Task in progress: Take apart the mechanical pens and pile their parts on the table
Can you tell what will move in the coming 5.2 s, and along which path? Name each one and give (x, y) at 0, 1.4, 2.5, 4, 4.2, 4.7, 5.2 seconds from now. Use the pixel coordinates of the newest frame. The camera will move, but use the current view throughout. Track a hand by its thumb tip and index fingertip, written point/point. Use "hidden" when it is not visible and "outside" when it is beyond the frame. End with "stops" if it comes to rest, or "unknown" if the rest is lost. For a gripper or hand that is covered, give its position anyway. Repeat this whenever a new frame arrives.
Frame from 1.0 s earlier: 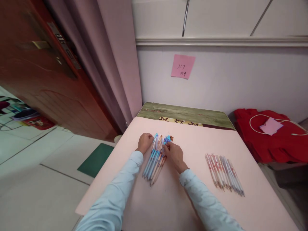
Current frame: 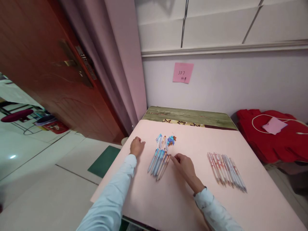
light blue mechanical pen: (153, 160) (153, 160) (153, 160) (151, 161) (160, 153) (162, 150) (160, 148)
left hand: (143, 142)/(141, 141) (153, 142)/(153, 142) unknown
right hand: (173, 157)/(175, 162) (182, 161)/(182, 165) (182, 161)/(182, 165) (182, 160)/(182, 165) (167, 158)/(165, 163) (165, 154)/(164, 161) (163, 153)/(161, 160)

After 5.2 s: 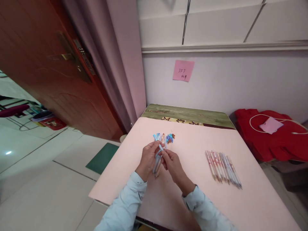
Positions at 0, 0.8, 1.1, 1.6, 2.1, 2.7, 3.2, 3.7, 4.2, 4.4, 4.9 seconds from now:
light blue mechanical pen: (159, 145) (158, 148) (158, 143) (158, 137) (150, 134) (149, 136) (152, 137) (150, 139) (146, 139) (151, 138) (147, 138)
left hand: (159, 141)/(162, 144) (159, 143)/(161, 146) (160, 139)/(161, 142) (160, 134)/(160, 137) (152, 133)/(152, 135) (150, 138)/(150, 140) (149, 138)/(148, 140) (146, 140)/(148, 141) (145, 142)/(146, 141) (149, 140)/(150, 139) (146, 145)/(148, 144)
right hand: (162, 150)/(160, 157) (161, 146)/(158, 155) (160, 143)/(158, 150) (161, 143)/(161, 148) (164, 143)/(164, 147) (170, 145)/(169, 148) (168, 152)/(172, 159) (166, 155)/(168, 161) (164, 158)/(169, 167) (161, 159)/(167, 164) (163, 158)/(167, 162)

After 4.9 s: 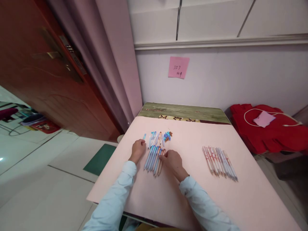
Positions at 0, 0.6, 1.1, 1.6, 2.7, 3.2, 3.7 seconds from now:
pink and orange mechanical pen: (162, 163) (162, 163) (162, 163) (162, 163) (163, 168) (164, 169) (168, 149)
left hand: (144, 144)/(145, 143) (143, 139)/(144, 137) (141, 137)/(143, 137) stops
right hand: (161, 156)/(165, 161) (165, 152)/(167, 157) (168, 151)/(169, 154) (167, 155)/(166, 152) (170, 159)/(166, 159) (172, 162)/(169, 162) (175, 150)/(174, 151)

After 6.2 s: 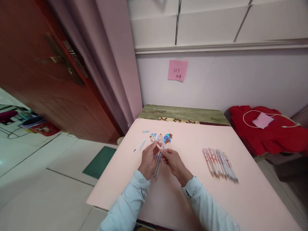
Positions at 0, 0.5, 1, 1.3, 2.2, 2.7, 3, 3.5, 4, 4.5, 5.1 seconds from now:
pink and orange mechanical pen: (158, 146) (156, 146) (150, 137) (150, 138) (147, 140) stops
light blue mechanical pen: (149, 161) (149, 161) (149, 161) (149, 161) (149, 161) (149, 161) (149, 161) (145, 159) (155, 150) stops
pale pink pen barrel: hidden hidden (161, 145) (165, 142) (158, 146) (155, 146) stops
left hand: (157, 141)/(159, 144) (154, 139)/(154, 140) (152, 135)/(151, 138) (151, 140)/(150, 142) (139, 146)/(139, 141) (144, 146)/(145, 140) (145, 150)/(145, 149) (148, 159)/(144, 158) unknown
right hand: (159, 150)/(162, 154) (159, 153)/(163, 157) (164, 146)/(165, 148) (167, 142)/(167, 143) (163, 147)/(162, 145) (162, 146)/(160, 142) (165, 148)/(164, 145) (165, 154)/(163, 155) (155, 154)/(153, 160) (160, 154)/(160, 160) (159, 154)/(160, 161)

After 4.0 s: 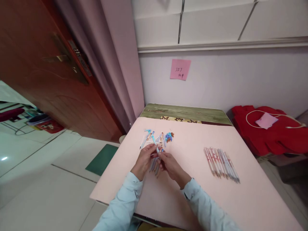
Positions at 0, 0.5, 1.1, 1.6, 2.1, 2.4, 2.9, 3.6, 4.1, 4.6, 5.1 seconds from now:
light blue mechanical pen: (156, 147) (159, 148) (158, 146) (159, 145) (160, 146) (160, 148) (160, 148) (156, 146) (147, 135) (153, 133) (154, 135)
right hand: (157, 151)/(155, 158) (161, 151)/(161, 158) (161, 152)/(161, 159) (163, 149)/(162, 158) (163, 148)/(164, 157) (160, 152)/(163, 162) (161, 151)/(163, 156) (163, 151)/(164, 158) (168, 143)/(169, 145) (165, 145)/(165, 145) (167, 148)/(167, 149)

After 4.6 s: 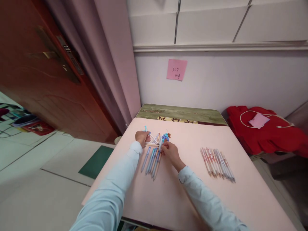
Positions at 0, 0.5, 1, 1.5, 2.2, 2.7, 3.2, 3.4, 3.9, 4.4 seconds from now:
lavender mechanical pen: (145, 160) (145, 160) (147, 159) (157, 160) (157, 157) (155, 154) (153, 148) (152, 146) (148, 141) (148, 140)
left hand: (151, 130)/(148, 132) (152, 140)/(149, 139) (149, 160)/(147, 160) unknown
right hand: (162, 147)/(162, 147) (164, 150)/(164, 151) (166, 155)/(165, 158) (158, 161)/(154, 168) (161, 162)/(159, 172) (159, 155)/(156, 165) (156, 149)/(157, 156) (155, 152)/(160, 153) (163, 143)/(165, 145) (164, 143)/(166, 143)

